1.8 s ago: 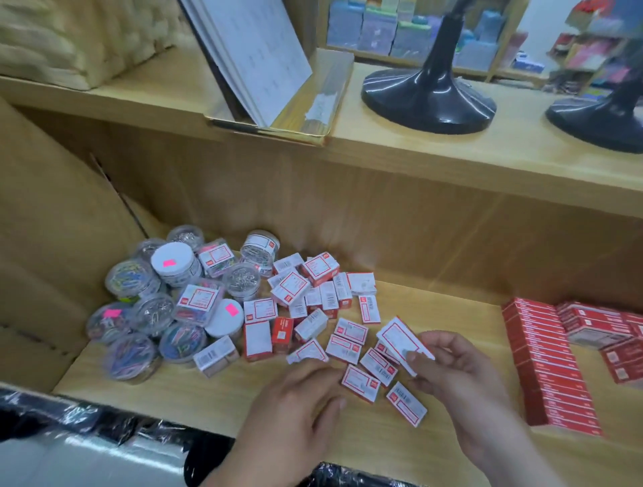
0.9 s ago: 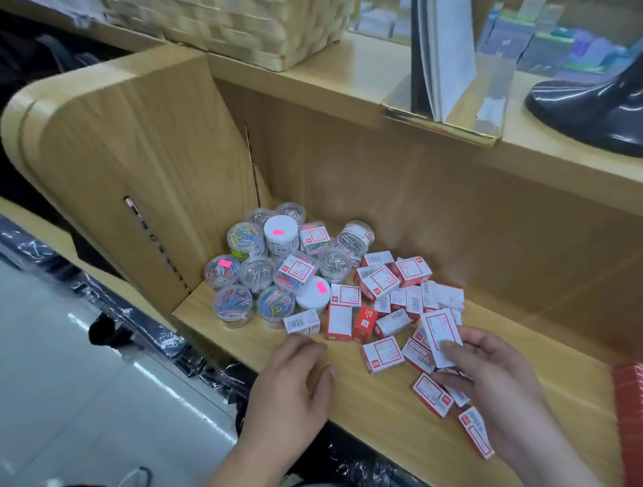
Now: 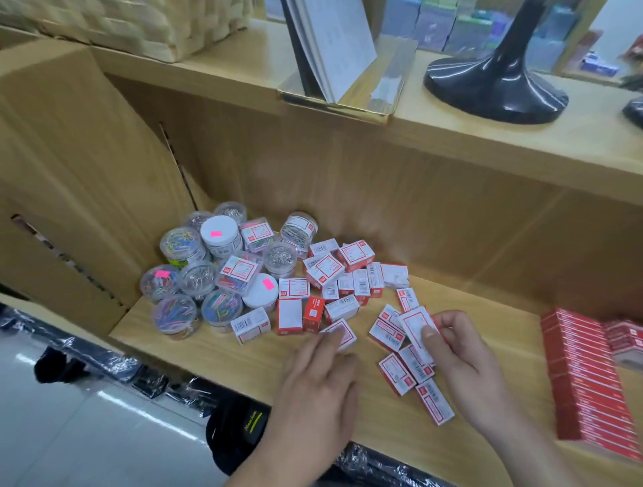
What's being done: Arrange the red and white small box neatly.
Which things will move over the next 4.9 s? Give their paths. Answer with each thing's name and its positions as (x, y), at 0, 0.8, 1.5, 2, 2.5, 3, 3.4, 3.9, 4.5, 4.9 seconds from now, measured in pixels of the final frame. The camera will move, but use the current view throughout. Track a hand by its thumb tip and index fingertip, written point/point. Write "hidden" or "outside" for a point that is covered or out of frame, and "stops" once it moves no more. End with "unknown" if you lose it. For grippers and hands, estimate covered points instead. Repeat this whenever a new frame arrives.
flat red and white box: (420, 331) (454, 295) (487, 328) (619, 466) outside (611, 462) (608, 461) hidden hidden hidden
small red and white box: (407, 299) (407, 299) (421, 302) (512, 409) (537, 428) (538, 426) (541, 427) (538, 424) (431, 331) (418, 319)
left hand: (354, 390)/(356, 364) (387, 320)/(400, 284) (397, 302)/(426, 292) (501, 414)/(519, 403) (538, 441)/(534, 423) (542, 439)/(539, 421) (548, 440)/(543, 420) (519, 427)/(530, 420) (384, 399)/(394, 353) (392, 386)/(400, 336)
right hand: (425, 327)/(425, 332) (455, 291)/(457, 297) (500, 338)/(493, 326) (618, 477)/(625, 463) outside (612, 477)/(620, 456) (610, 478)/(620, 452) (576, 470)/(598, 426) (434, 322)/(434, 327) (418, 310)/(422, 313)

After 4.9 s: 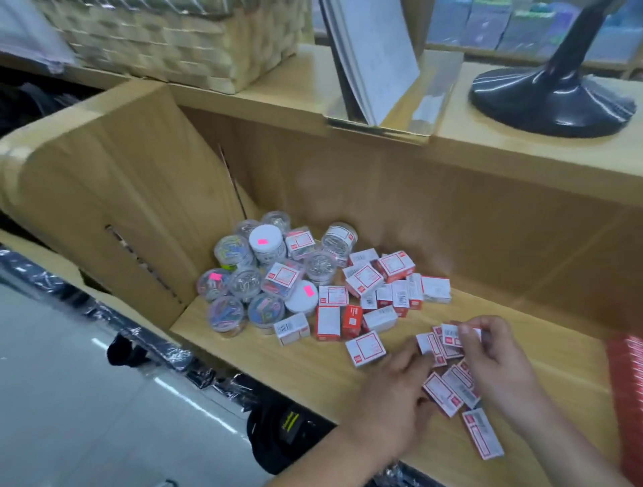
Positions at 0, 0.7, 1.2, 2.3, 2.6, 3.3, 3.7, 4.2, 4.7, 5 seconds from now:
small red and white box: (459, 335) (468, 328) (532, 353) (562, 360) (607, 360) (577, 332) (561, 324) (572, 325) stops
small red and white box: (442, 394) (442, 394) hidden hidden hidden (502, 351) (517, 334) (561, 355) (562, 353) (560, 333)
left hand: (429, 402)/(439, 351) (450, 392)/(442, 343) (516, 355)/(519, 338) (548, 366)/(544, 353) (474, 349)/(485, 340) (505, 353)/(505, 340) (514, 334)/(516, 320) (565, 340)/(555, 316) (555, 355)/(560, 353) (548, 333)/(549, 322)
right hand: (459, 325)/(463, 329) (471, 324)/(469, 319) (550, 345)/(540, 328) (590, 367)/(583, 348) (604, 360)/(603, 352) (586, 339)/(585, 331) (583, 353)/(583, 344) (583, 354)/(578, 337) (611, 368)/(616, 364) outside

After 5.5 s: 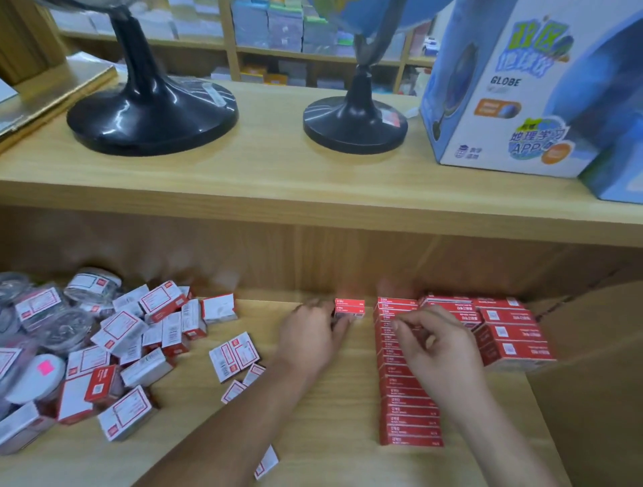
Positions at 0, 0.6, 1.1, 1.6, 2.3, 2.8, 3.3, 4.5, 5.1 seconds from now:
small red and white box: (233, 393) (233, 393) (237, 405) (229, 404) (205, 398) (232, 404) (239, 392) (358, 326) (357, 324)
small red and white box: (254, 376) (254, 376) (260, 383) (269, 379) (265, 395) (265, 386) (248, 385) (358, 319) (358, 317)
small red and white box: (224, 362) (224, 362) (224, 362) (224, 362) (224, 362) (224, 362) (224, 362) (296, 337) (319, 332)
left hand: (351, 311)/(335, 314) (358, 313)/(348, 315) (234, 398)/(237, 387) (247, 416)/(234, 391) (210, 399)/(212, 371) (230, 406)/(230, 392) (239, 397)/(234, 390) (316, 347)/(305, 318) (317, 330)/(321, 328)
right hand: (397, 327)/(398, 327) (395, 338)/(394, 337) (280, 395)/(279, 378) (278, 390)/(280, 379) (271, 407)/(269, 384) (274, 393)/(267, 381) (244, 408)/(247, 395) (364, 340)/(369, 322) (349, 341)/(356, 320)

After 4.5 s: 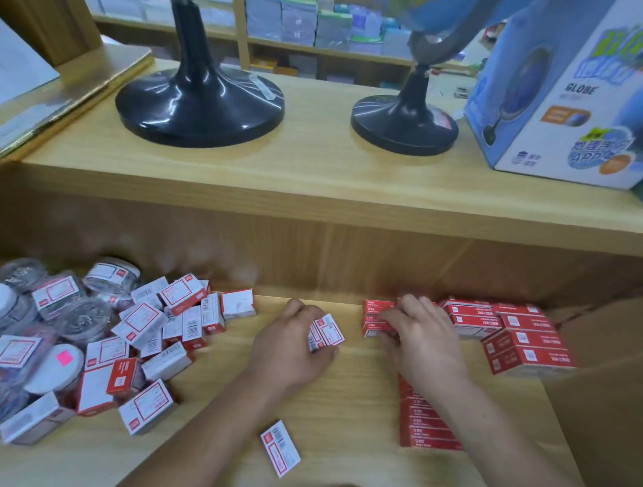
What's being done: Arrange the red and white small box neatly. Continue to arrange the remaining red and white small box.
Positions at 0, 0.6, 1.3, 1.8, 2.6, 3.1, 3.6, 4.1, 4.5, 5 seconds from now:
small red and white box: (315, 335) (340, 331) (350, 348) (341, 352) (378, 342) (380, 336) (380, 331) stops
small red and white box: (331, 329) (331, 329) (331, 329) (331, 329) (319, 343) (336, 364) (335, 367) (349, 358) (361, 385) (377, 348)
left hand: (336, 346)/(324, 316) (340, 329)/(342, 327) (337, 348)/(341, 337) (311, 359)/(319, 337) (320, 359)/(315, 328) (321, 375)/(332, 361) (331, 378)/(338, 351) (357, 383)/(341, 362) (353, 393)/(360, 365) (370, 359)/(369, 343)
right hand: (383, 341)/(388, 322) (370, 341)/(377, 320) (359, 357)/(356, 334) (349, 364)/(353, 337) (380, 348)/(379, 335) (389, 349)/(397, 333) (388, 349)/(393, 323) (360, 375)/(359, 375) (358, 391)/(353, 382) (402, 350)/(404, 343)

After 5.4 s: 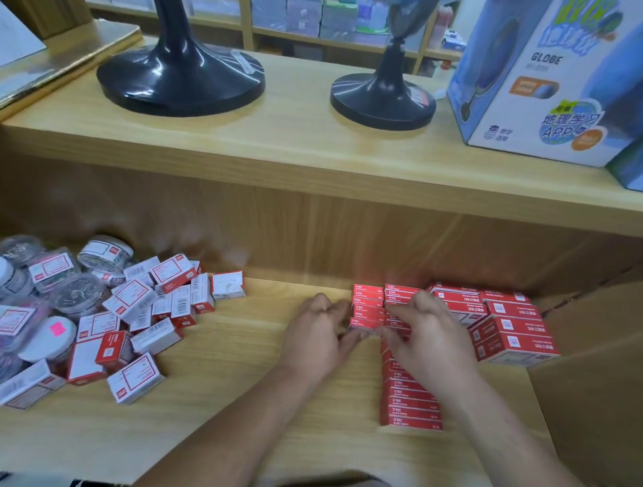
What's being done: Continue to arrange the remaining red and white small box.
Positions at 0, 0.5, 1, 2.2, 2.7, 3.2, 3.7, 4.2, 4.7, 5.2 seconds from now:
small red and white box: (257, 429) (257, 429) (257, 429) (287, 368) (293, 367) (348, 348) (360, 334) (366, 331) stops
left hand: (368, 331)/(349, 305) (363, 327)/(344, 289) (317, 343)/(320, 328) (280, 386)/(283, 353) (288, 368)/(294, 341) (336, 355)/(334, 333) (350, 347)/(346, 330) (362, 335)/(351, 322) (356, 332)/(346, 317) (300, 362)/(306, 345)
right hand: (381, 332)/(389, 311) (385, 327)/(388, 308) (359, 347)/(357, 333) (309, 379)/(306, 359) (308, 380)/(309, 353) (365, 355)/(358, 348) (402, 344)/(392, 336) (398, 344)/(396, 337) (409, 353)/(410, 341) (322, 358)/(321, 342)

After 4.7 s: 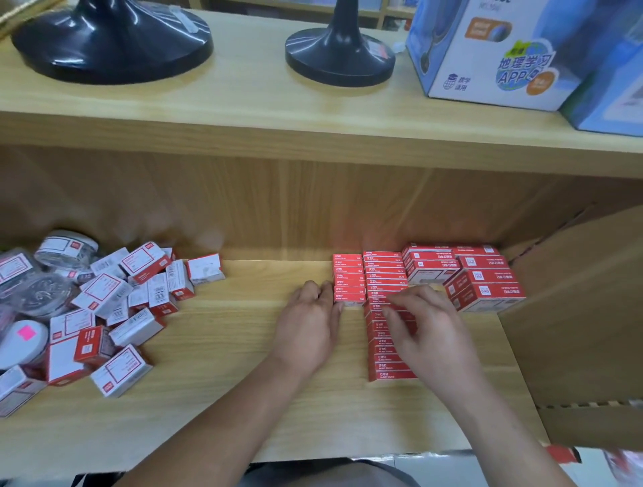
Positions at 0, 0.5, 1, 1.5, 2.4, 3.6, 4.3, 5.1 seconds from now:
thick red and white box: (121, 371) (121, 371) (121, 371) (85, 376) (119, 353) (188, 341) (188, 341) hidden
red and white barcode box: (18, 390) (18, 390) (18, 390) (30, 382) (53, 368) hidden hidden (26, 395)
thick red and white box: (144, 262) (144, 262) (144, 262) (121, 261) (198, 272) stops
thick red and white box: (101, 294) (101, 294) (101, 294) (85, 294) (152, 277) stops
small red box: (91, 344) (91, 344) (91, 344) (86, 342) (107, 318) (157, 311) (157, 311) hidden
thick red and white box: (65, 362) (65, 362) (65, 362) hidden hidden (72, 383) hidden hidden
short white-lidded jar: (20, 345) (20, 345) (20, 345) (20, 345) (77, 316) (129, 332) hidden hidden
left hand: (339, 300)/(328, 288) (287, 334)/(291, 318) (156, 386)/(159, 367) (101, 402)/(73, 334) outside outside outside outside
right hand: (390, 312)/(390, 302) (307, 327)/(305, 312) (189, 362)/(187, 334) (68, 345)/(88, 275) (7, 395)/(14, 342) outside outside outside

